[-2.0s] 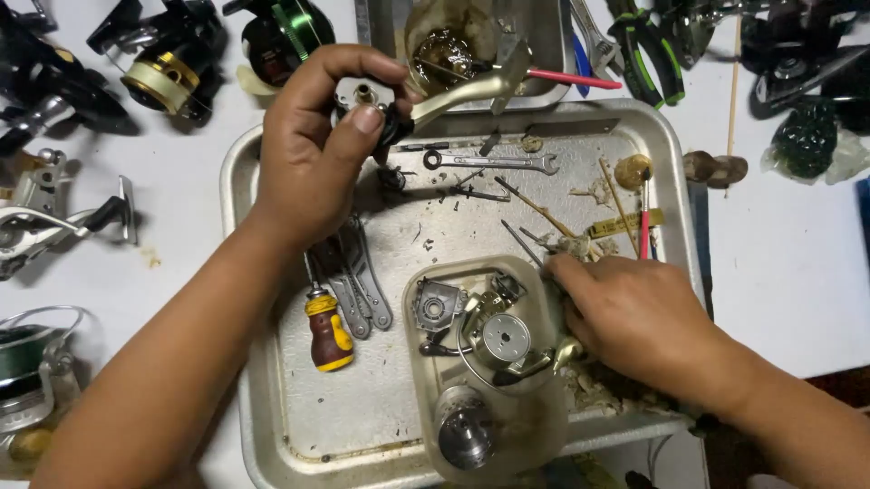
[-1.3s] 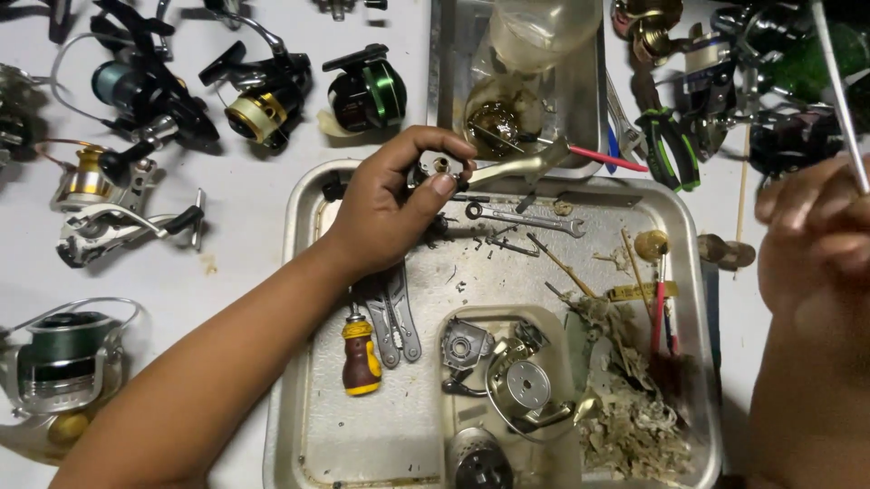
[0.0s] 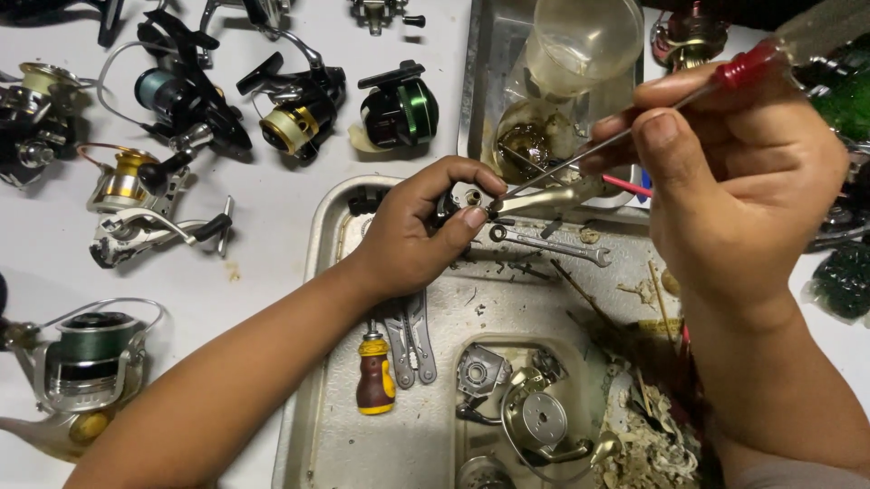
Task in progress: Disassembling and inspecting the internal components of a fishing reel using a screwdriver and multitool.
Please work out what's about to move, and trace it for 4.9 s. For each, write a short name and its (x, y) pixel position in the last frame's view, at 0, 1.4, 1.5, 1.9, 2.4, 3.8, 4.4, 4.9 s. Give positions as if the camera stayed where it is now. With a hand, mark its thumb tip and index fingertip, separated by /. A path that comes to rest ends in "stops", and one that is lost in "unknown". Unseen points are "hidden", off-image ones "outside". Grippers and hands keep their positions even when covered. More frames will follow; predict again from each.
fishing reel body with gold stem: (484, 202) (497, 201) (498, 201) (499, 200) (501, 202) (485, 175) stops
long screwdriver with clear and red handle: (734, 75) (682, 115) (671, 122) (671, 128) (674, 112) (579, 270) (589, 263) (597, 256)
left hand: (479, 210)/(497, 190) (492, 216)/(510, 187) (493, 218)/(511, 186) (495, 215)/(511, 185) (496, 215)/(512, 186) (485, 190)/(496, 153) stops
right hand: (649, 111)/(645, 99) (595, 159)/(596, 135) (587, 165)/(598, 164) (602, 167)/(588, 138) (611, 160)/(609, 126) (541, 286)/(544, 269) (552, 279)/(554, 265) (558, 272)/(564, 255)

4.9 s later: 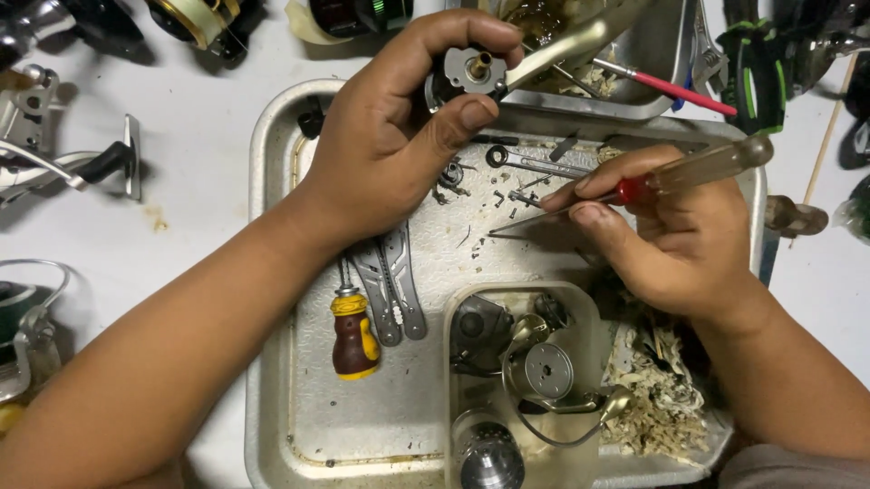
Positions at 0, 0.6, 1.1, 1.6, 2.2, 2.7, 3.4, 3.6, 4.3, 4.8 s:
fishing reel body with gold stem: (487, 75) (478, 62) (476, 59) (476, 59) (478, 62) (479, 61) (443, 31) (443, 32) (444, 32) (458, 37)
long screwdriver with clear and red handle: (629, 192) (601, 195) (597, 194) (599, 180) (606, 167) (605, 160) (521, 249) (494, 254) (507, 217) (642, 132)
left hand: (489, 100)/(506, 34) (474, 84)/(492, 26) (469, 84)/(492, 24) (470, 81)/(491, 26) (469, 84)/(492, 26) (472, 83)/(495, 25) (433, 45)/(460, 4) (434, 47)/outside (438, 45)/outside (450, 59)/outside
right hand: (575, 213)/(584, 191) (552, 212)/(557, 194) (554, 215)/(557, 194) (558, 211)/(559, 184) (563, 204)/(562, 177) (562, 197)/(561, 171) (516, 263)/(501, 251) (489, 268)/(492, 264) (495, 245)/(501, 232) (565, 198)/(563, 169)

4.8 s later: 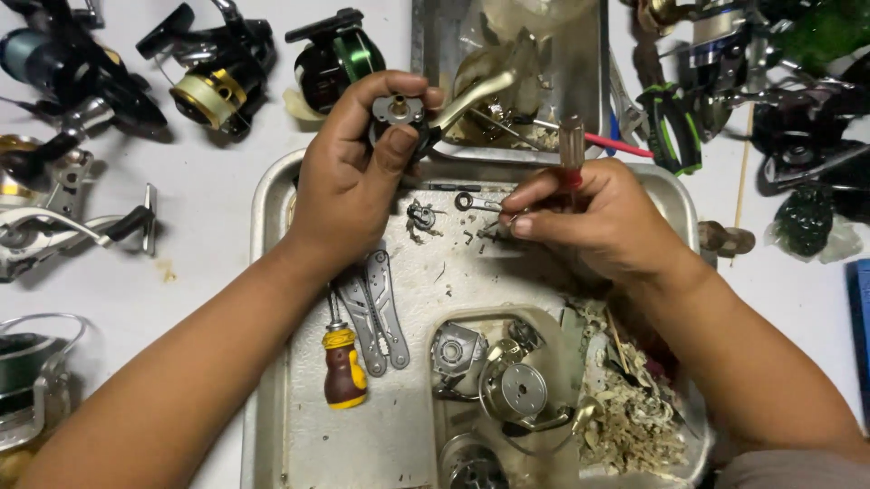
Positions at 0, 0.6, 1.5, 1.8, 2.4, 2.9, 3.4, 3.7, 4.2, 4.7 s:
fishing reel body with gold stem: (415, 117) (449, 160) (474, 213) (477, 223) (459, 230) (451, 229) (454, 236) (455, 239) (459, 236) (449, 229)
long screwdriver with clear and red handle: (571, 177) (624, 197) (607, 199) (595, 190) (547, 208) (545, 207) (540, 204) (546, 199) (543, 196) (542, 217)
left hand: (408, 133)/(422, 89) (454, 184)/(466, 141) (478, 240)/(483, 185) (482, 247)/(484, 204) (476, 255)/(478, 209) (474, 255)/(479, 210) (471, 255)/(483, 221) (476, 263)/(485, 221) (473, 255)/(479, 219) (470, 256)/(485, 213)
right hand: (519, 233)/(514, 209) (543, 226)/(547, 198) (611, 191)/(573, 179) (570, 196)/(539, 194) (540, 213)/(511, 196) (534, 209)/(507, 206) (515, 227)/(505, 209) (517, 229)/(515, 219) (517, 225)/(506, 211) (534, 213)/(500, 205)

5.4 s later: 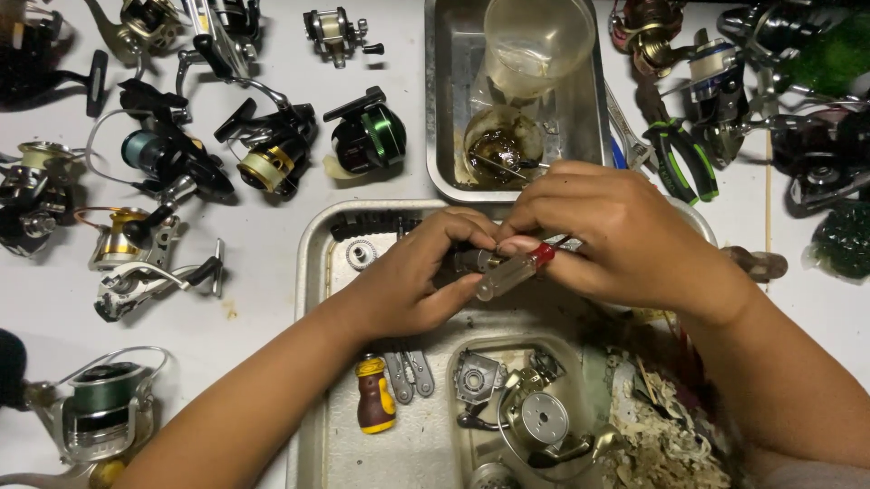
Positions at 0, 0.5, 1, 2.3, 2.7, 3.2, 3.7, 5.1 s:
fishing reel body with gold stem: (472, 259) (473, 261) (474, 254) (484, 238) stops
long screwdriver with clear and red handle: (542, 254) (535, 234) (534, 221) (816, 108) (745, 143) (736, 145) (732, 149) (739, 161)
left hand: (482, 280)/(492, 244) (489, 285)/(486, 246) (485, 279)/(486, 236) (478, 256)/(476, 225) stops
right hand: (513, 248)/(508, 232) (533, 235)/(503, 236) (529, 225)/(504, 231) (774, 121)/(783, 84) (664, 173)/(684, 133) (658, 174)/(675, 137) (651, 177)/(675, 139) (659, 184)/(687, 140)

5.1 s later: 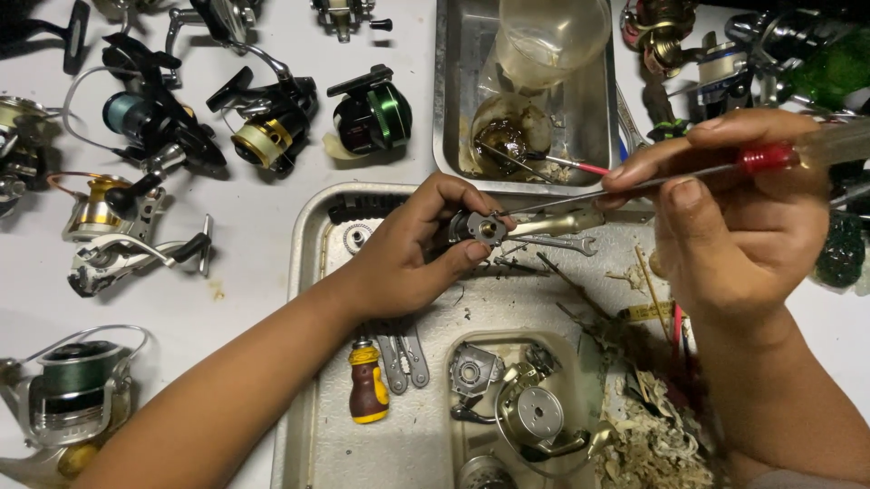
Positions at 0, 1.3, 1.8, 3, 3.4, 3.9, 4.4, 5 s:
fishing reel body with gold stem: (488, 228) (488, 230) (487, 231) (452, 177) (440, 168) (439, 167) (437, 168) (420, 152)
long screwdriver with clear and red handle: (761, 160) (641, 128) (644, 124) (658, 209) (587, 228) (560, 267) (566, 263) (483, 304)
tiny metal screw: (495, 215) (494, 216) (492, 217) (447, 160) (434, 151) (434, 150) (435, 151) (412, 135)
left hand: (483, 248)/(484, 212) (480, 250)/(480, 218) (481, 249)/(478, 217) (449, 190)/(436, 161) (436, 180)/(420, 153) (437, 181)/(419, 154) (439, 182)/(423, 155) (417, 162)/(401, 139)
right hand: (676, 180)/(708, 137) (577, 168)/(571, 162) (563, 177)/(584, 151) (604, 231)/(597, 208) (550, 241)/(543, 232) (529, 284)/(522, 274) (538, 281)/(530, 271) (480, 307)/(474, 311)

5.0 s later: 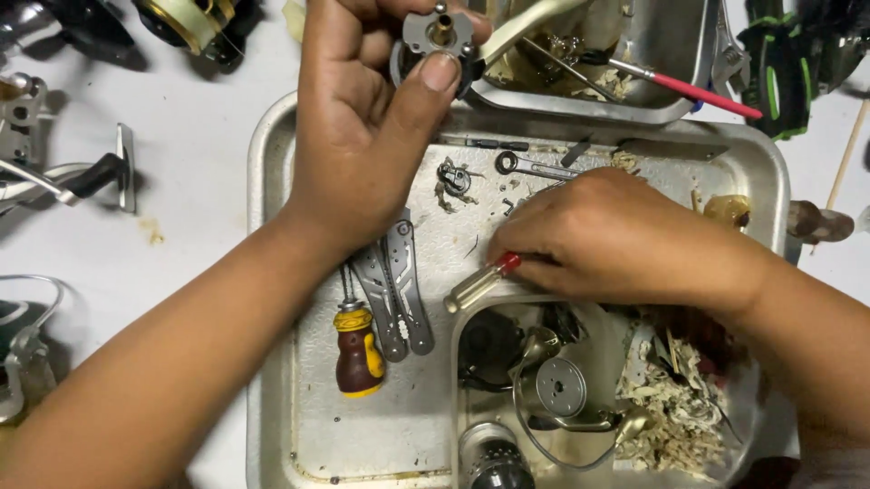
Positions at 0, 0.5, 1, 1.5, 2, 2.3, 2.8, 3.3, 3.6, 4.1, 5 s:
fishing reel body with gold stem: (451, 43) (454, 48) (479, 71) (514, 148) (519, 161) (522, 170) (520, 177) (531, 179) (531, 178) (541, 180) (545, 151)
long screwdriver with clear and red handle: (507, 264) (482, 268) (581, 222) (634, 176) (626, 207) (628, 212) (630, 228) (647, 229) (641, 230) (637, 233) (835, 203)
tiny metal screw: (440, 8) (447, 13) (477, 43) hidden hidden hidden hidden hidden hidden hidden hidden
left hand: (446, 61)/(420, 15) (453, 67)/(428, 16) (481, 102)/(460, 42) (532, 182)/(525, 120) (530, 197)/(536, 145) (535, 209)/(540, 146) (537, 212)/(545, 148) (544, 217)/(551, 156) (545, 215)/(551, 152) (540, 218)/(558, 157) (521, 175)/(531, 126)
right hand: (504, 267)/(496, 272) (480, 266)/(512, 278) (560, 234)/(537, 222) (553, 177)/(557, 153) (552, 190)/(554, 172) (573, 187)/(564, 172) (552, 201)/(569, 190) (562, 212)/(573, 204) (573, 205)/(569, 195) (591, 208)/(565, 192) (689, 188)/(692, 174)

